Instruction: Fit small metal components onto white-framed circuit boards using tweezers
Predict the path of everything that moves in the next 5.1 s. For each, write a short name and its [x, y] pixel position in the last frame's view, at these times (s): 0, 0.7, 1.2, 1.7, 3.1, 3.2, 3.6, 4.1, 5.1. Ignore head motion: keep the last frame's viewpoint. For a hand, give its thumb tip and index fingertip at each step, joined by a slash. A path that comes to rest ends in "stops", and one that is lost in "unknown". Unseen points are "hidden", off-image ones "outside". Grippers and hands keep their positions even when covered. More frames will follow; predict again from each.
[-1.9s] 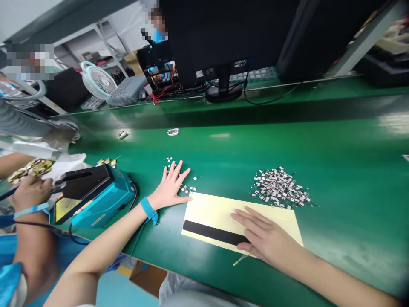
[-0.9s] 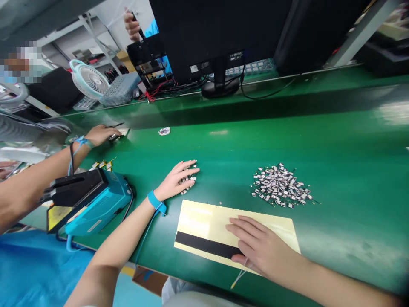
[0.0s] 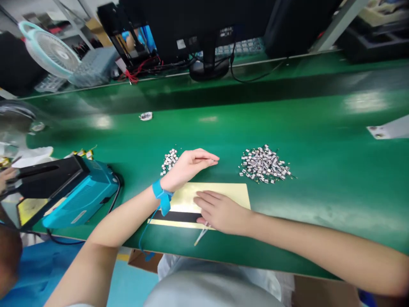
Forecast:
metal tweezers with yellow end: [202, 234] [218, 232] [212, 227] [228, 197] [245, 163] [243, 166] [236, 173] [238, 175] [229, 179]
small white-framed component: [217, 160] [225, 182] [225, 185] [221, 178] [225, 176] [225, 176] [221, 181] [223, 184] [223, 183]
left hand: [214, 161]/[219, 160] [226, 184]/[229, 182] [226, 185]/[229, 184] [221, 182]/[221, 171] [222, 181]/[225, 177] [222, 182]/[227, 177] [220, 184]/[217, 160] [224, 189]/[219, 166] [223, 187]/[218, 169]
right hand: [197, 221]/[202, 211] [233, 216]/[223, 215] [236, 214]/[225, 220] [225, 204]/[232, 208] [231, 176]/[232, 180] [229, 178]/[230, 180] [223, 184]/[225, 186] [222, 188]/[228, 189] [225, 185]/[224, 187]

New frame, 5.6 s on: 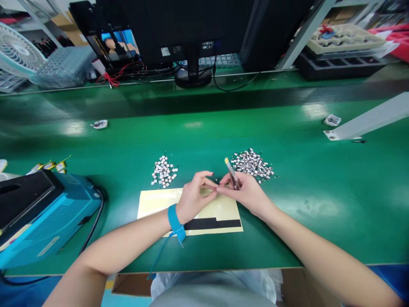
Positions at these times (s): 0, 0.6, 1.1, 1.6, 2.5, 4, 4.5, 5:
metal tweezers with yellow end: [231, 172] [234, 182] [234, 179] [227, 180] [226, 173] [215, 217] [208, 228] [210, 222]
small white-framed component: hidden [184, 164] [219, 182] [218, 185] [215, 183] hidden hidden hidden
small white-framed component: hidden hidden hidden hidden hidden [170, 156] [204, 165] [211, 177]
left hand: [219, 192]/[215, 175] [180, 168]/[186, 165] [217, 188]/[222, 183] [215, 188]/[222, 184] [212, 188]/[217, 175] [166, 157]/[171, 158] [201, 169]/[206, 166] [210, 182]/[210, 177]
right hand: [217, 190]/[221, 187] [228, 180]/[231, 184] [224, 181]/[222, 183] [222, 186]/[222, 186] [216, 186]/[219, 189] [222, 213]/[218, 214] [222, 222]/[221, 224] [224, 219]/[217, 219]

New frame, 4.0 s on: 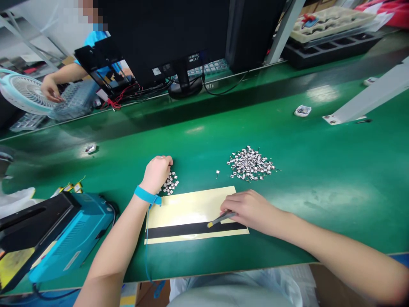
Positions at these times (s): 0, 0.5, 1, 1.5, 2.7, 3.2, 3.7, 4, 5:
metal tweezers with yellow end: [220, 218] [216, 231] [217, 225] [226, 178] [225, 224] [222, 226] [220, 227] [228, 200] [227, 174]
small white-framed component: [171, 165] [202, 169] [211, 180] [215, 189] hidden hidden hidden hidden hidden
small white-framed component: hidden hidden hidden hidden hidden [222, 183] [218, 183] [212, 176] [217, 190]
left hand: [167, 166]/[172, 166] [199, 173]/[204, 170] [210, 184]/[209, 180] [215, 195]/[213, 185] [165, 171]/[168, 170] [217, 184]/[221, 181] [217, 186]/[220, 182] [212, 186]/[213, 178] [219, 194]/[219, 183]
right hand: [227, 214]/[223, 215] [229, 223]/[227, 226] [229, 220]/[223, 220] [217, 192]/[219, 195] [222, 226]/[218, 226] unknown

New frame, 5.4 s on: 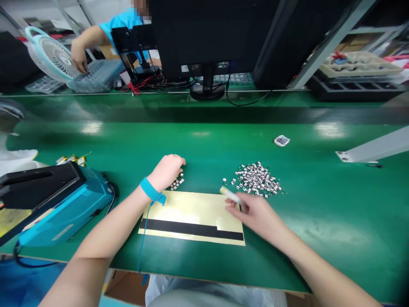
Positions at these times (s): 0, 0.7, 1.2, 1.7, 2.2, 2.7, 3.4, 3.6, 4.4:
metal tweezers with yellow end: [231, 196] [213, 234] [215, 226] [237, 191] [237, 192] [235, 188] [205, 232] [205, 233] [240, 184]
small white-framed component: [184, 164] [222, 189] [224, 193] [222, 202] [224, 208] [223, 206] hidden hidden hidden
small white-framed component: hidden [208, 166] [208, 166] [208, 166] [208, 166] [208, 166] [207, 172] [217, 186] [223, 191]
left hand: [180, 167]/[183, 166] [221, 190]/[223, 190] [224, 194]/[224, 191] [227, 209]/[218, 202] [231, 217]/[220, 211] [229, 213]/[220, 207] [206, 174]/[210, 173] [215, 186]/[218, 185] [220, 193]/[221, 190]
right hand: [230, 206]/[228, 205] [226, 236]/[218, 229] [222, 230]/[221, 230] [225, 205]/[227, 211] [224, 211]/[227, 215] [225, 205]/[228, 205] [217, 237]/[217, 232] [223, 232]/[219, 233] [227, 196]/[229, 199]

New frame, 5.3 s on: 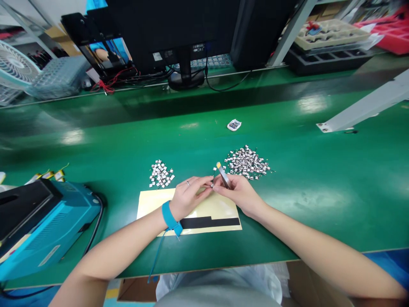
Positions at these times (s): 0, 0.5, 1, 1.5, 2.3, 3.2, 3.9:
metal tweezers with yellow end: [224, 175] [228, 170] [223, 171] [225, 182] [203, 228] [227, 170] [229, 167]
left hand: [211, 188]/[214, 180] [213, 191]/[214, 186] [215, 191]/[212, 184] [175, 169]/[177, 166] [173, 171]/[174, 174] [208, 182]/[206, 177] [212, 189]/[210, 188]
right hand: [212, 189]/[215, 190] [215, 187]/[219, 187] [215, 184]/[216, 188] [223, 187]/[222, 185] [218, 220]/[216, 223] [215, 182]/[216, 185] [213, 188]/[221, 188]

